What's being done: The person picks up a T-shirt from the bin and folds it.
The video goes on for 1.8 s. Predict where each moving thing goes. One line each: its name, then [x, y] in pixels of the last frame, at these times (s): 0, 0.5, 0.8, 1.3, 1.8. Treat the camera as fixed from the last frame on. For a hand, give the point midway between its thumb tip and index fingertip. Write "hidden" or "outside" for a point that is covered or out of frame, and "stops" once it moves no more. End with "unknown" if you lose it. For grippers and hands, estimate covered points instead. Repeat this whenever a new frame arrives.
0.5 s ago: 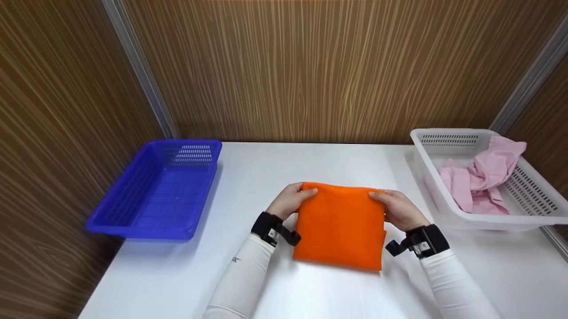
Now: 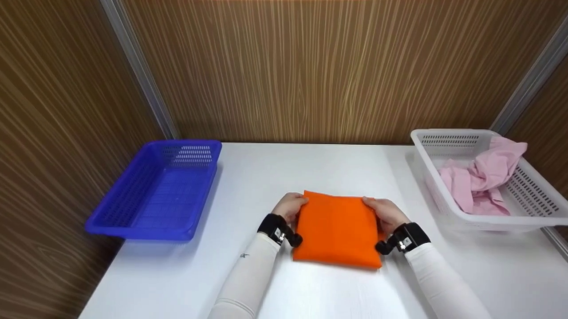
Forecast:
left hand: [314, 199] [304, 194] [304, 193] [337, 255] [335, 248]
right hand: [364, 200] [368, 198] [381, 197] [346, 256] [344, 251]

